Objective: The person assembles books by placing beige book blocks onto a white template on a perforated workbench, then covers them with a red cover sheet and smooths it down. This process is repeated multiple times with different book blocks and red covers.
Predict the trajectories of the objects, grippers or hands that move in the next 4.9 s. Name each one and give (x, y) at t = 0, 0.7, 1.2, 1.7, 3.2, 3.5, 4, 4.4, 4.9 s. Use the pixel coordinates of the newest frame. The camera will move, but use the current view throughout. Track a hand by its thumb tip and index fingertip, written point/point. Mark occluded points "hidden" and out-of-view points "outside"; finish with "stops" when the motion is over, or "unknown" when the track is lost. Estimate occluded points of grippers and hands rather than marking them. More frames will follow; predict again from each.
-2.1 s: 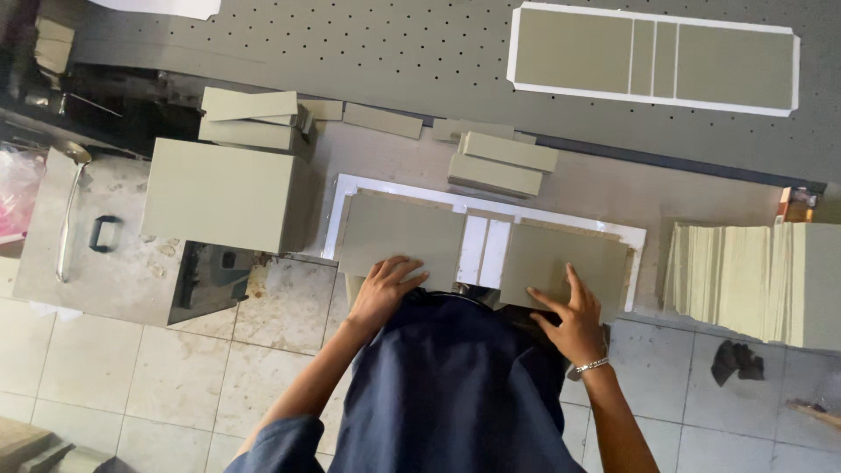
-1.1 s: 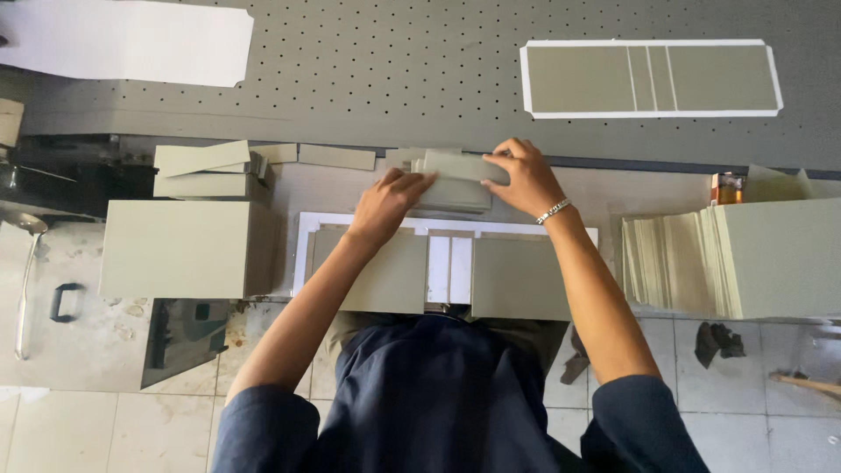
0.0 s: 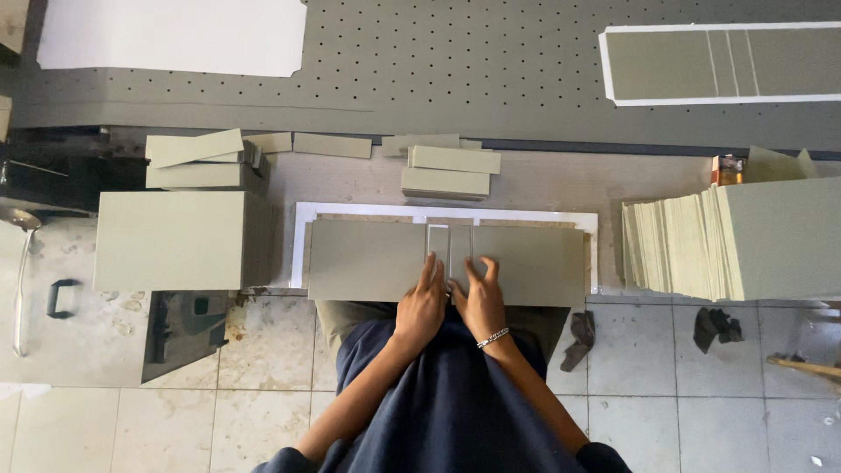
red cover sheet with white back: (171, 34) (171, 34) (171, 34) (171, 34) outside (426, 88) (493, 177) (466, 280) (462, 269)
left hand: (442, 293)/(441, 264) (438, 295)/(442, 263) (441, 282)/(439, 240) (439, 282)/(440, 240) (375, 179)/(328, 148) (357, 143)/(343, 122) (245, 213)/(210, 186) (278, 265)/(286, 248) (294, 246)/(309, 235)
right hand: (450, 284)/(467, 260) (449, 282)/(465, 261) (456, 268)/(458, 233) (458, 272)/(458, 234) (402, 49)/(371, 59) outside (756, 45)/(752, 47) (594, 256)/(593, 241) (582, 262)/(587, 247)

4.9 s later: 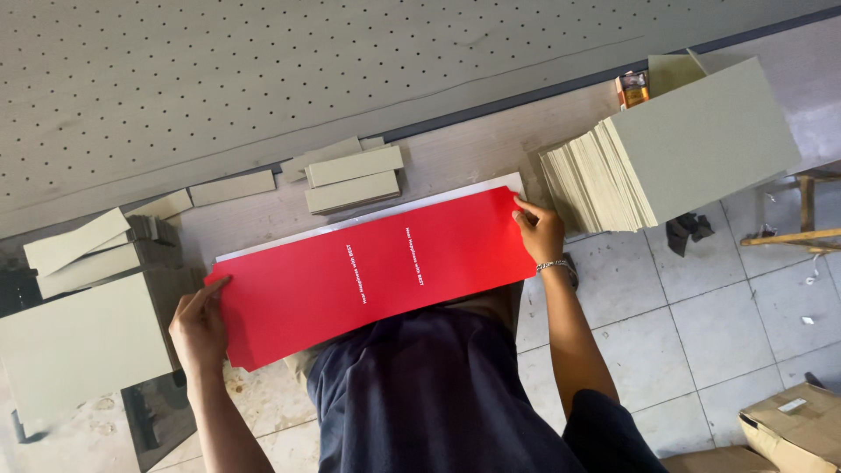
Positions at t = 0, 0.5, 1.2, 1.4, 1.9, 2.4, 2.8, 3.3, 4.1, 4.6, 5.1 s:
left hand: (212, 297)/(224, 281) (216, 301)/(228, 280) (231, 298)/(240, 276) (229, 305)/(237, 268) (230, 300)/(243, 267) (235, 300)/(243, 266) (256, 283)/(243, 267) (282, 274)/(234, 262) (271, 269)/(235, 252) (266, 271)/(236, 250) (392, 318)/(398, 286)
right hand: (515, 215)/(515, 200) (514, 215)/(514, 200) (518, 212)/(521, 196) (518, 211)/(520, 196) (516, 212)/(517, 197) (517, 212)/(519, 195) (518, 207)/(522, 194) (367, 265)/(368, 217) (438, 221)/(462, 184) (420, 227)/(424, 188) (419, 296)/(393, 283)

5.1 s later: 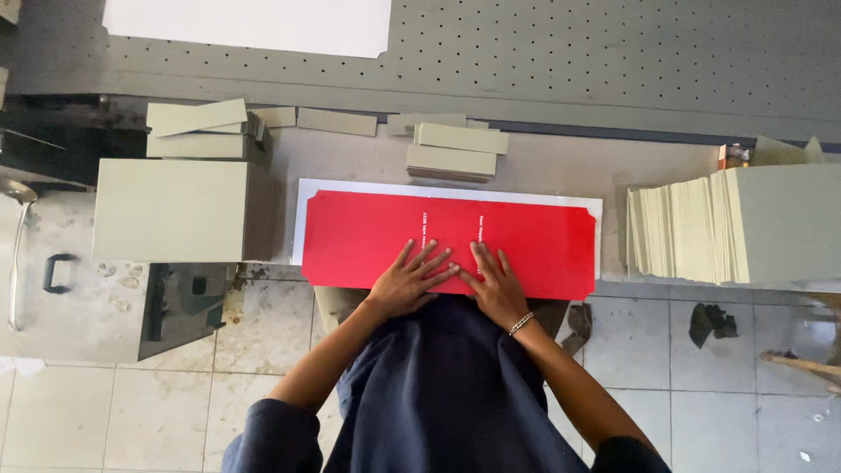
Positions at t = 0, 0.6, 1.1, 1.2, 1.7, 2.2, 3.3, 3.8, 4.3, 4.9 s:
large grey-beige board: hidden hidden (364, 192) (366, 182) (340, 107) (324, 39) (550, 29) stops
large grey-beige board: hidden hidden (541, 203) (546, 199) (560, 133) (537, 88) (575, 33) stops
narrow grey-beige spine strip: hidden hidden hidden hidden (439, 96) (417, 33) (641, 26) stops
narrow grey-beige spine strip: hidden hidden hidden hidden (466, 98) (445, 38) (663, 25) stops
red cover sheet with white back: (449, 244) (457, 216) (455, 194) (457, 191) (451, 129) (434, 79) (598, 35) stops
large grey-beige board: hidden hidden hidden hidden hidden hidden (812, 223) (812, 223) (836, 238) (540, 257)
left hand: (439, 297)/(459, 269) (367, 225)/(376, 219) (307, 200)/(300, 187) (301, 192)/(300, 183) (278, 131)/(269, 127) (270, 56)/(261, 57) (377, 137)/(355, 102) unknown
right hand: (469, 286)/(453, 265) (558, 244)/(546, 230) (598, 218)/(615, 203) (608, 216)/(616, 205) (615, 146)/(631, 141) (588, 88)/(599, 87) (548, 146)/(573, 135) (761, 247)/(779, 241) (823, 307)/(814, 263) (523, 283)/(505, 271)

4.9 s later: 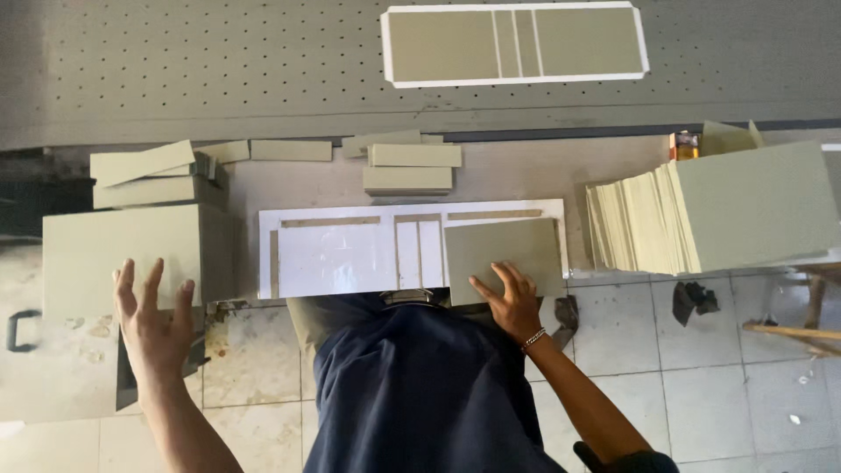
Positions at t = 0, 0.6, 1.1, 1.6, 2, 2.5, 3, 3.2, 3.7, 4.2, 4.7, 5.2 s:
large grey-beige board: (122, 260) (117, 268) (277, 256) (326, 271) (324, 260) (329, 264) stops
narrow grey-beige spine strip: (409, 177) (409, 177) (409, 177) (409, 177) (409, 177) (408, 170) (397, 173) (376, 197) (399, 259) (404, 258) (403, 255) (403, 262)
narrow grey-beige spine strip: (417, 155) (417, 155) (417, 155) (417, 155) (417, 155) (412, 147) (406, 149) (426, 161) (442, 257) (428, 260) stops
left hand: (185, 287)/(164, 265) (152, 329)/(152, 276) (310, 299)/(326, 277) (361, 309)/(374, 291) (365, 303)/(373, 279) (372, 186)/(380, 166) (363, 197)/(367, 174) (355, 233)/(352, 206) (408, 297)/(403, 265) (416, 292)/(405, 259) (415, 288)/(405, 255) (410, 285)/(407, 255)
right hand: (492, 289)/(471, 279) (486, 291)/(464, 274) (485, 291)/(464, 273) (477, 292)/(460, 273) (460, 293)/(460, 269) (446, 164)/(433, 139) (449, 162)/(441, 152) (464, 166)/(458, 157) (456, 279)/(455, 254) (439, 282)/(433, 262) (437, 274)/(432, 257) (429, 278)/(431, 255)

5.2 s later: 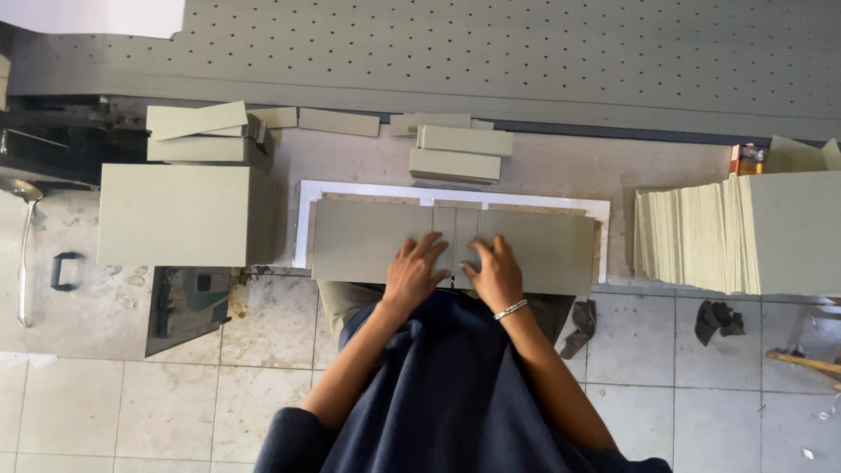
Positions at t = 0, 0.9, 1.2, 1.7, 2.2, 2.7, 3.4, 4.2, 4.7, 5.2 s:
red cover sheet with white back: (95, 17) (95, 17) (95, 17) (95, 17) (95, 17) outside (635, 118) (511, 256) (506, 248) (486, 245)
left hand: (446, 274)/(447, 244) (393, 226)/(384, 201) (372, 213)/(354, 173) (377, 216)/(357, 174) (377, 221)/(356, 177) (373, 195)/(341, 166) (310, 153)/(297, 128) (305, 229)/(318, 213) (309, 223)/(318, 202) (311, 227)/(320, 204)
right hand: (464, 269)/(469, 246) (490, 242)/(538, 203) (499, 243)/(552, 201) (486, 106)/(511, 65) (346, 83)/(323, 28) (353, 91)/(325, 86) outside (603, 248)/(603, 234) (604, 244)/(605, 231) (599, 241)/(599, 231)

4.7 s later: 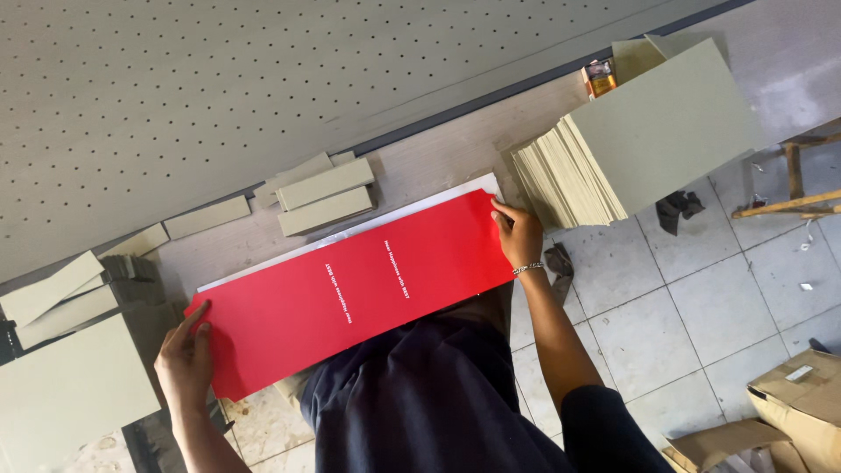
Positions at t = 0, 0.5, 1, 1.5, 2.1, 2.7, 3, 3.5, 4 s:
red cover sheet with white back: (367, 282) (362, 282) (356, 285) (350, 290) (353, 288) (379, 275) (380, 278) (359, 282) (359, 282)
left hand: (202, 330)/(203, 306) (212, 329)/(211, 304) (233, 314)/(224, 291) (220, 324)/(219, 295) (222, 323)/(221, 295) (379, 269)/(370, 249) (289, 283)/(264, 272) (263, 288)/(228, 271) (418, 264)/(401, 237)
right hand: (495, 213)/(492, 200) (491, 212)/(489, 201) (497, 209)/(497, 197) (497, 210)/(496, 200) (495, 211)/(495, 201) (498, 211)/(498, 200) (499, 213)/(498, 201) (333, 287)/(326, 253) (451, 215)/(464, 178)

